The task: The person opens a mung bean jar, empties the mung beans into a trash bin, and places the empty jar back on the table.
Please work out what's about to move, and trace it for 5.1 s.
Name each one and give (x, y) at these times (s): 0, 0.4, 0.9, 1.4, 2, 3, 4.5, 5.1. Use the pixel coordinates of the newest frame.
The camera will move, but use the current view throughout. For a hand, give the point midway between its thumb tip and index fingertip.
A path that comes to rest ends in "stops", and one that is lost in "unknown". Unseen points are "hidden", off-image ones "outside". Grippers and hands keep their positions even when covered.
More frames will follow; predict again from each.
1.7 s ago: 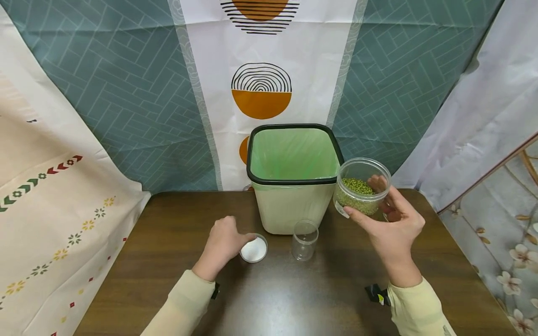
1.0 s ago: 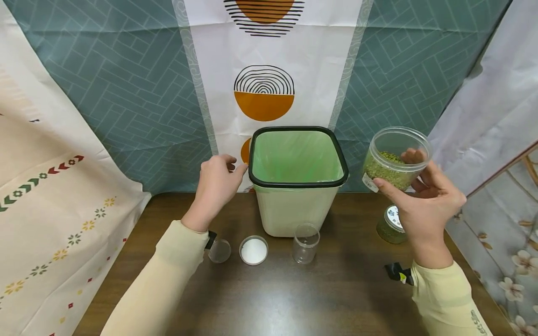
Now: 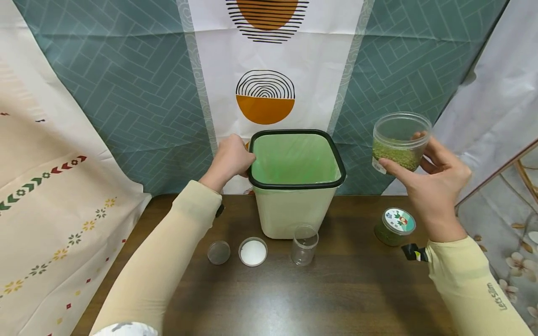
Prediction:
clear plastic mung bean jar without lid: (400, 144) (391, 131) (373, 120) (355, 117) (348, 115) stops
right hand: (397, 149) (390, 133) (374, 127) (357, 120) (349, 118) stops

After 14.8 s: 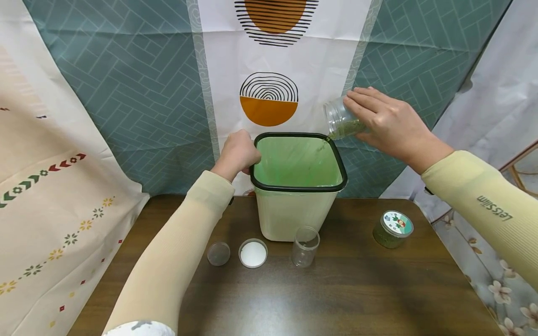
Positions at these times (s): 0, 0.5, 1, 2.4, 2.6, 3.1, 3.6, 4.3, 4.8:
clear plastic mung bean jar without lid: (347, 117) (347, 116) (347, 117) (339, 126) (339, 126) (341, 127) (342, 129) (342, 129) (349, 129)
right hand: (349, 117) (349, 116) (349, 116) (341, 127) (340, 127) (342, 129) (342, 129) (339, 127) (350, 131)

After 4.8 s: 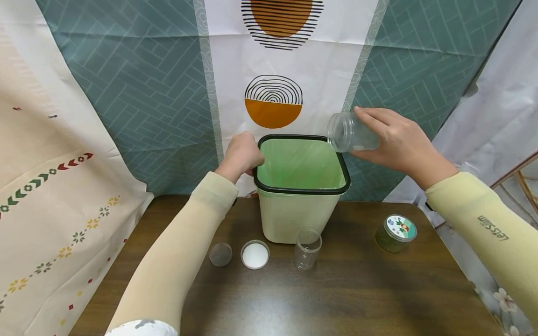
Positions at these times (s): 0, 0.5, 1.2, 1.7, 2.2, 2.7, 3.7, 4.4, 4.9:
clear plastic mung bean jar without lid: (353, 132) (370, 143) (347, 143) (348, 146) (370, 152) (394, 188) (348, 241) (337, 249) (337, 250)
right hand: (353, 134) (372, 143) (345, 140) (348, 147) (370, 157) (392, 192) (348, 243) (337, 251) (336, 252)

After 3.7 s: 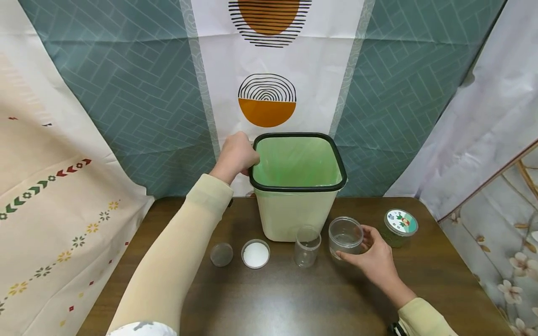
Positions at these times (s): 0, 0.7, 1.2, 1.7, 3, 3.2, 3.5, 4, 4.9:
clear plastic mung bean jar without lid: (346, 238) (335, 246) stops
left hand: (248, 158) (249, 159) (249, 159) (249, 159) (245, 164) (242, 157) (238, 170) (256, 213) (274, 250)
right hand: (347, 239) (336, 248) (335, 250) (333, 248) (362, 205) (367, 200) (371, 195) (367, 195) (389, 189)

